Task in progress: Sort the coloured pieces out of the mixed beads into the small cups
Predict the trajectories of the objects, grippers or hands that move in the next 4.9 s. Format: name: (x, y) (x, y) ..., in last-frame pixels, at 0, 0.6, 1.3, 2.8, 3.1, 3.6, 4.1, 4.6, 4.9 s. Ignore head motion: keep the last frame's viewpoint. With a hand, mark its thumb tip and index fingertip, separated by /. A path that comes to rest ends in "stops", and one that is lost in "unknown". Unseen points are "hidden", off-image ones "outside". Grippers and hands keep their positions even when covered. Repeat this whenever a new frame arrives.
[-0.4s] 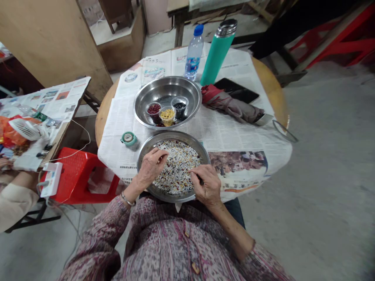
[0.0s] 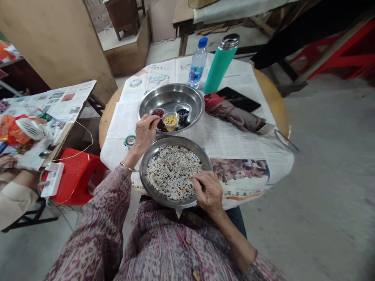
left hand: (159, 119)/(161, 118) (181, 168)/(182, 165) (176, 163)/(180, 161) (155, 177)/(157, 177) (154, 177)/(157, 177) (154, 178)/(157, 177) (154, 177)/(156, 177) (159, 180)/(162, 177) (169, 175)/(173, 175)
right hand: (194, 179)/(190, 179) (196, 179)/(190, 179) (198, 179)/(192, 179) (178, 189)/(179, 184) (167, 181)/(163, 179) (161, 188)/(158, 180) (178, 171)/(176, 168) (175, 180)/(173, 181) (175, 175)/(171, 177)

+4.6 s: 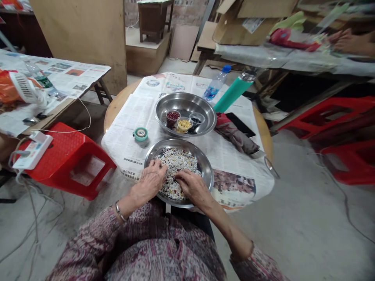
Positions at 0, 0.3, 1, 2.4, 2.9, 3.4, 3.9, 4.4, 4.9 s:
small yellow bead: hidden hidden (179, 169) (184, 139) (182, 125) (181, 122) hidden hidden hidden
left hand: (161, 175)/(165, 173) (172, 172)/(177, 173) (164, 174)/(174, 172) (170, 175)/(171, 177) stops
right hand: (177, 178)/(173, 179) (180, 174)/(175, 174) (182, 171)/(177, 170) (185, 140)/(182, 140) (183, 127)/(181, 125) (184, 121)/(180, 122) (180, 157)/(175, 157) (175, 166)/(172, 161) (175, 169)/(173, 165)

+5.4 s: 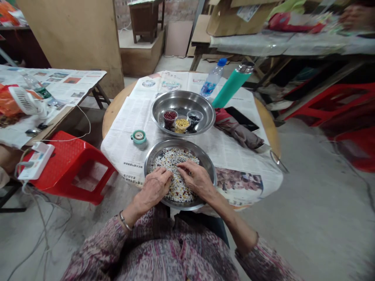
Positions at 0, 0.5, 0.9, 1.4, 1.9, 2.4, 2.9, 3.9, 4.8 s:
left hand: (171, 177)/(172, 179) (167, 174)/(168, 170) (169, 178)/(170, 178) (171, 169)/(173, 163) (167, 164)/(172, 167) (170, 167)/(171, 165) (170, 165)/(172, 166) stops
right hand: (178, 169)/(175, 168) (178, 175)/(176, 171) (178, 175)/(176, 170) (176, 171)/(175, 164) (177, 166)/(172, 167) (176, 166)/(175, 160) (176, 166)/(172, 165) (178, 165)/(174, 165) (176, 166)/(171, 163)

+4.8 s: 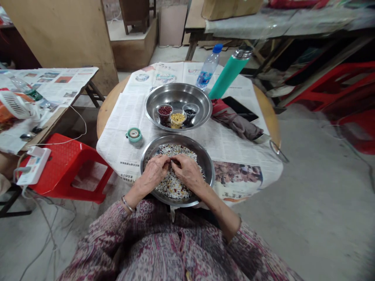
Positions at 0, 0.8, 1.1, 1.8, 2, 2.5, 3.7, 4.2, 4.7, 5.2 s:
left hand: (167, 164)/(171, 164) (162, 164)/(166, 165) (155, 170)/(168, 166) (154, 169)/(163, 170) (154, 169)/(163, 169) (153, 167)/(164, 167) (150, 164)/(157, 166) (146, 162)/(154, 163) (148, 158)/(152, 157) (147, 156)/(152, 157)
right hand: (173, 163)/(169, 160) (171, 172)/(167, 169) (172, 173)/(168, 173) (164, 183)/(160, 180) (159, 179)/(156, 175) (179, 162)/(176, 158) (173, 185)/(169, 178) (173, 173)/(164, 172) (170, 192)/(168, 195) (172, 170)/(167, 166)

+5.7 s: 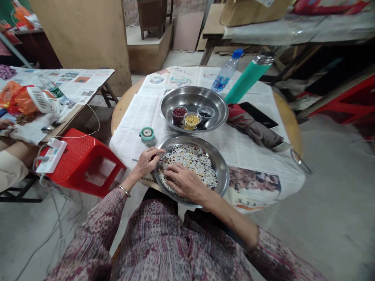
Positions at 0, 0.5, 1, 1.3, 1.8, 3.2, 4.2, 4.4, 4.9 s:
right hand: (167, 180)/(164, 179) (176, 172)/(171, 170) (171, 182)/(168, 184) (175, 176)/(174, 178) (175, 186)/(169, 178) (172, 176)/(169, 176) (178, 171)/(172, 172) stops

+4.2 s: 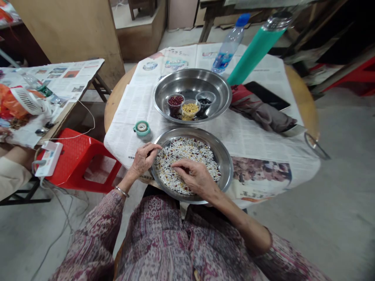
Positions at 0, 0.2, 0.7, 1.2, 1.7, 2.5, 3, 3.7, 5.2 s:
small yellow bead: (172, 165) (172, 165) (174, 164) (174, 162) (175, 160) (175, 159) (180, 150) (181, 112) hidden
left hand: (157, 149)/(162, 150) (157, 149)/(162, 150) (157, 149)/(162, 150) (157, 149)/(163, 150) (157, 149)/(162, 150) (157, 149)/(162, 150) (156, 149)/(162, 150) (155, 150)/(161, 151) (182, 155)/(187, 157)
right hand: (175, 167)/(169, 169) (175, 167)/(170, 168) (177, 165)/(171, 167) (175, 164)/(170, 165) (178, 162)/(173, 163) (177, 161)/(173, 162) (184, 151)/(178, 153) (182, 115)/(180, 114) (216, 175)/(208, 172)

